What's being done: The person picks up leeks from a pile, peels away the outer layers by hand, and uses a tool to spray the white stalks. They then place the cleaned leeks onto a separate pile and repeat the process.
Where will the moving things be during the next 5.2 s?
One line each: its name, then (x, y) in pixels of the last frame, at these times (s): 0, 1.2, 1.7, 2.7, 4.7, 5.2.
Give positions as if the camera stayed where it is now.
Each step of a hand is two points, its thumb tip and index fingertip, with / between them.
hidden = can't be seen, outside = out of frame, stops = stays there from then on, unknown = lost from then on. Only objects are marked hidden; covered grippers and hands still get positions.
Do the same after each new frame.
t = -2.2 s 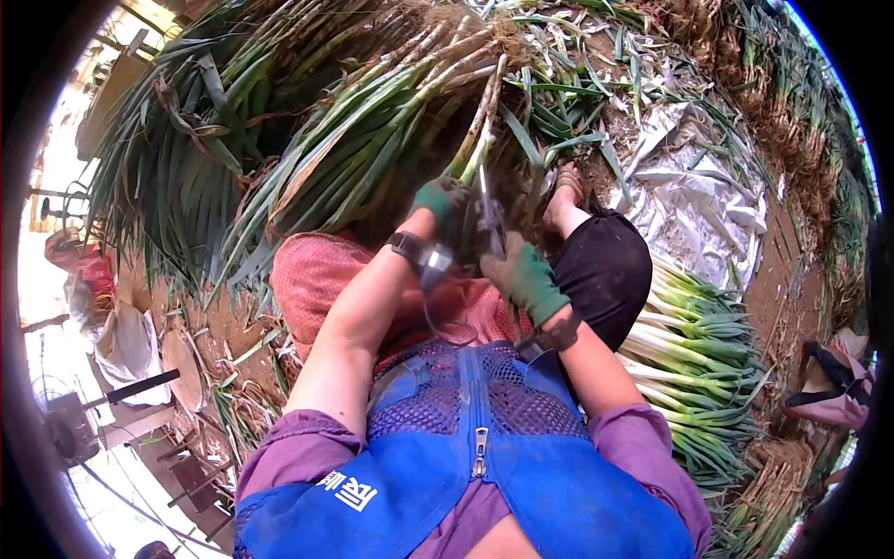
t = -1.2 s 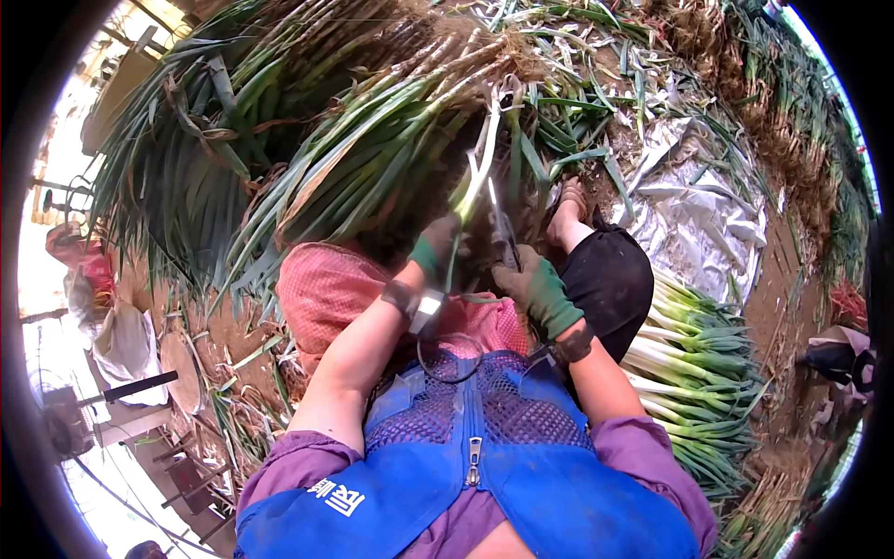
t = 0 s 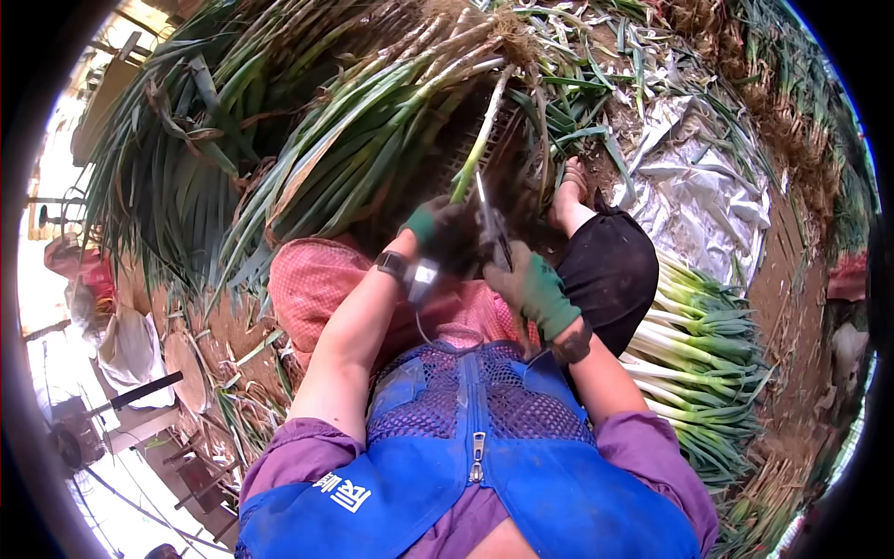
metal air spray gun with hose: (493, 232) (496, 185) (493, 213) (505, 158) (496, 179) (496, 179)
slender leek: (471, 165) (467, 169) (463, 175) (468, 195) (408, 114) (499, 148)
left hand: (462, 210)/(466, 207) (453, 228)/(459, 227) (450, 226)/(454, 225) (455, 232)/(460, 228) (425, 135)/(432, 128) (501, 175)/(513, 157)
right hand: (490, 265)/(508, 256) (495, 208)/(508, 207) (488, 250)/(509, 247) (491, 185)/(514, 186) outside (527, 123)/(509, 109)

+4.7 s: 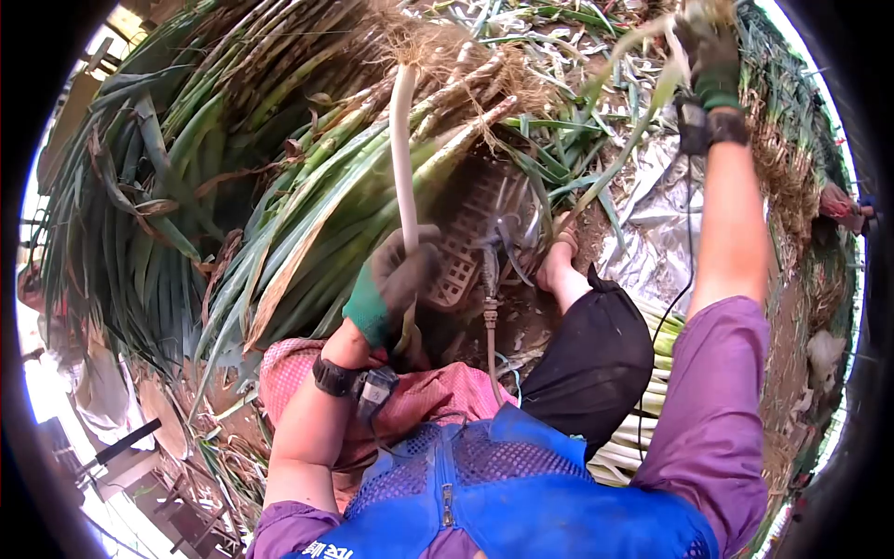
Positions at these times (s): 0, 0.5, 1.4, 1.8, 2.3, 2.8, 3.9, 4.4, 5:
metal air spray gun with hose: (493, 254) (493, 254) (493, 254) (493, 254) (515, 275) (533, 260) (488, 314) (501, 448) (501, 308)
slender leek: (408, 217) (528, 290) (774, 459) (631, 442) hidden hidden hidden hidden hidden
leek with long green leaves: hidden hidden hidden hidden hidden hidden (386, 313) (452, 343) (455, 337)
left hand: (432, 252)/(437, 233) (528, 326)/(540, 296) (530, 312)/(528, 280) (479, 329)/(475, 334) (506, 351)/(507, 346) (529, 400)/(519, 384) (399, 376)/(350, 295) (448, 359)/(431, 343) (442, 340)/(423, 324)
right hand: (695, 27)/(687, 21) (579, 297)/(565, 287) (746, 488)/(746, 481) (619, 426)/(632, 423) (642, 400)/(641, 404) (508, 331)/(516, 287) (482, 343)/(484, 345) (513, 487)/(510, 453) (493, 354)/(506, 335)

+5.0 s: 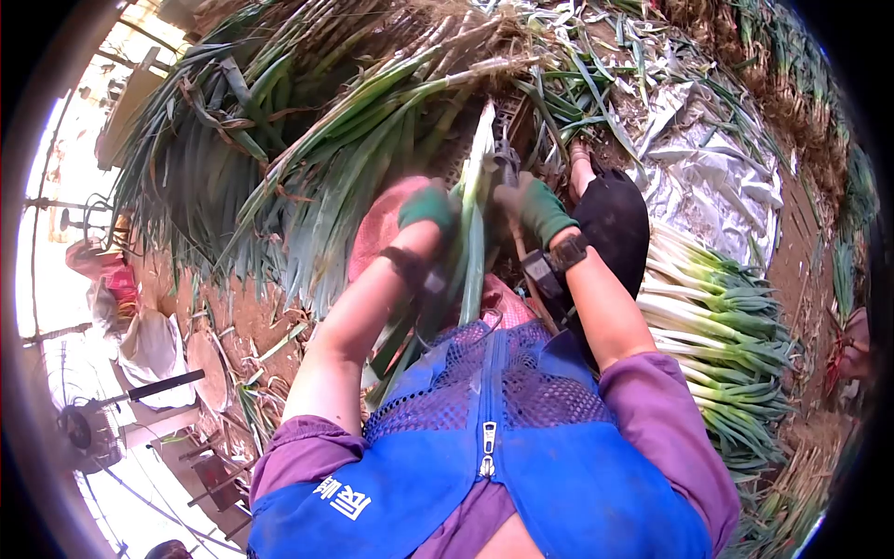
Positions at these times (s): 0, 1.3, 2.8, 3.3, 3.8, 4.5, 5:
metal air spray gun with hose: (507, 170) (513, 194) (502, 214) (501, 169) (502, 145) (508, 155) (501, 163)
leek with long green leaves: (416, 95) (416, 95) (460, 180) (471, 170) (468, 189) (461, 189) hidden
left hand: (458, 196)/(444, 191) (470, 207)/(456, 206) (452, 174)/(453, 188) (480, 180)/(457, 172) (483, 203)/(457, 198) (390, 107)/(370, 84) (448, 170)/(434, 170)
right hand: (498, 195)/(515, 195) (504, 225)/(516, 222) (504, 252)/(509, 234) (498, 189)/(509, 184) (493, 169)/(510, 165) (501, 182)/(528, 168) (492, 182)/(501, 179)

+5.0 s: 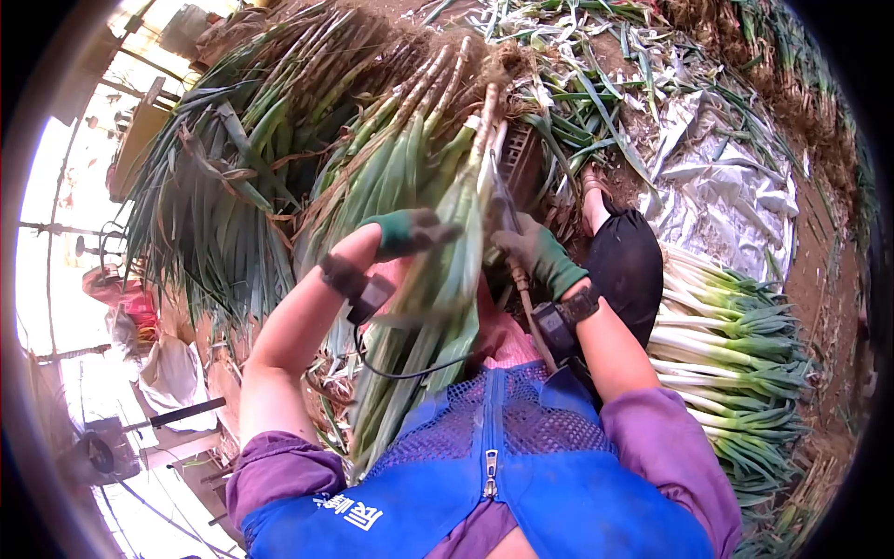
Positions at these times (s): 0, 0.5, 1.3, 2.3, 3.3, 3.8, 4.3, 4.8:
metal air spray gun with hose: (506, 212) (514, 279) (514, 274) (520, 191) (510, 174) (506, 185) (509, 171) (518, 189)
leek with long green leaves: (461, 210) (478, 215) (474, 220) (466, 227) (448, 239) (439, 236) (471, 245) (469, 228)
left hand: (449, 229)/(437, 225) (469, 214)/(456, 222) (478, 220)/(466, 224) (460, 227)/(477, 218) (450, 247)/(460, 242) (443, 238)/(469, 246) (459, 255)/(457, 251) (389, 162)/(370, 149)
right hand: (496, 237)/(507, 228) (516, 324)/(524, 287) (515, 324)/(529, 288) (512, 224)/(522, 219) (503, 202)/(522, 193) (502, 217)/(521, 205) (503, 196)/(523, 188) (511, 224)/(531, 199)

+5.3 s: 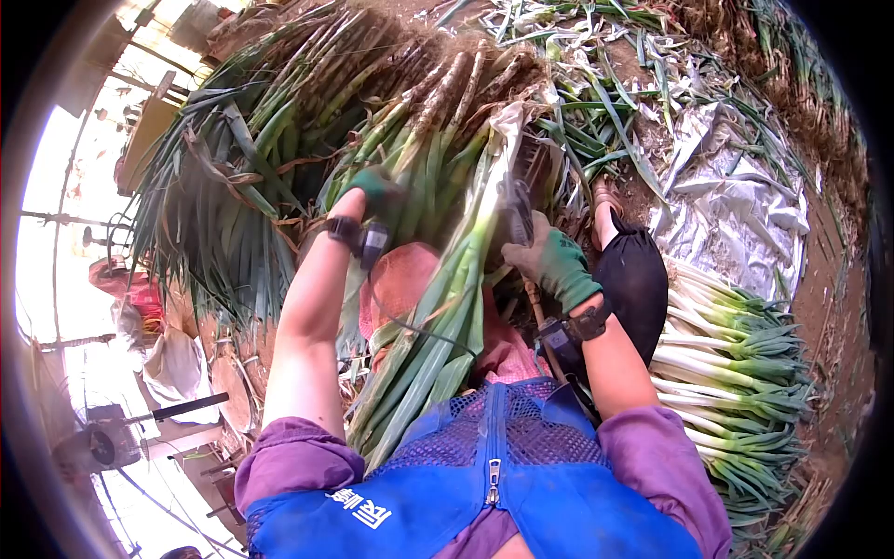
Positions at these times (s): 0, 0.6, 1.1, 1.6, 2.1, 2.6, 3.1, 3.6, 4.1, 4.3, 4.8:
metal air spray gun with hose: (517, 210) (517, 213) (520, 218) (520, 222) (497, 267) (508, 172) (513, 152) (506, 161) (502, 203) (498, 212) (508, 199)
leek with long green leaves: (397, 168) (396, 153) (355, 134) (462, 212) (463, 224) (470, 218) (473, 208) (466, 225) stops
thick leek with long green leaves: hidden hidden hidden hidden hidden hidden hidden hidden hidden (412, 169) (395, 179)
left hand: (405, 197)/(391, 187) (400, 173)/(382, 163) (367, 145)/(352, 144) (456, 214)/(437, 211) (465, 230)/(444, 229) (461, 215)/(447, 231) (486, 215)/(463, 209) (478, 245)/(458, 238) (467, 230)/(447, 229) (423, 187)/(401, 165) (405, 197)/(397, 177)
right hand: (509, 250)/(539, 215) (512, 251)/(539, 215) (514, 254)/(541, 218) (511, 260)/(521, 254) (502, 309)/(514, 291) (499, 210)/(515, 204) (506, 176)/(522, 180) (507, 189)/(523, 184) (497, 238)/(519, 227) (498, 252)/(522, 233) (498, 234)/(506, 224)

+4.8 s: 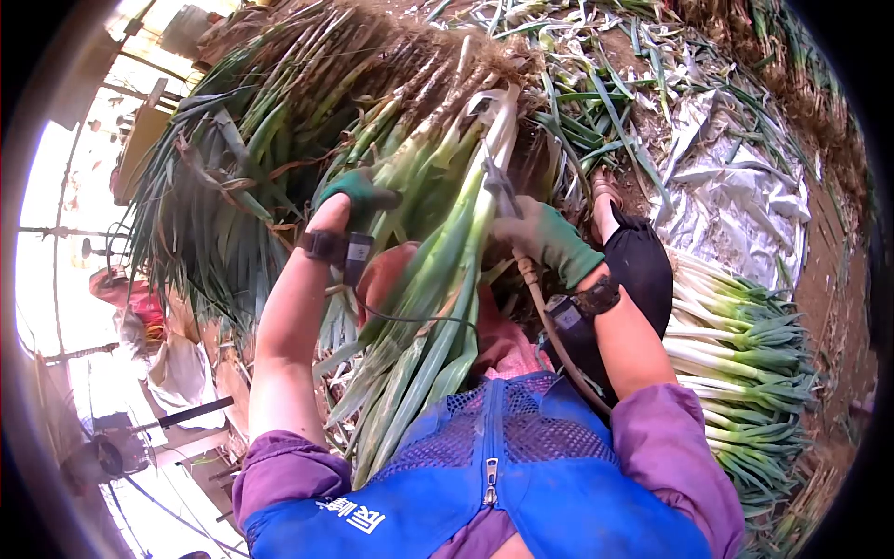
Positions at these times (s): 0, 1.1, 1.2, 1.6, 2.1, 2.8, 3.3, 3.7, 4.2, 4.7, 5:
metal air spray gun with hose: (503, 196) (476, 171) (472, 198) (480, 230) (478, 264) (470, 241) (475, 274) (481, 259) (479, 172) (475, 155) (468, 177)
thick leek with long green leaves: (388, 179) (431, 192) (423, 180) (430, 192) (433, 192) (443, 191) (441, 201) (437, 202) (423, 226) (418, 234) (415, 227)
left hand: (398, 197)/(390, 177) (433, 199)/(432, 198) (403, 203)/(418, 189) (411, 219)/(427, 209) (433, 198)/(428, 201) (432, 193)/(421, 204) (446, 211)/(440, 214) (444, 215)/(443, 213) (431, 242)/(426, 233) (425, 253)/(428, 250) (398, 261)/(419, 249)
right hand: (493, 232)/(502, 221) (474, 208)/(487, 209) (474, 239)/(484, 240) (487, 276)/(491, 262) (491, 317)/(497, 280) (474, 290)/(496, 266) (482, 328)/(495, 298) (488, 309)/(499, 279) (471, 209)/(484, 211) (466, 187)/(483, 193) (465, 210)/(481, 209)

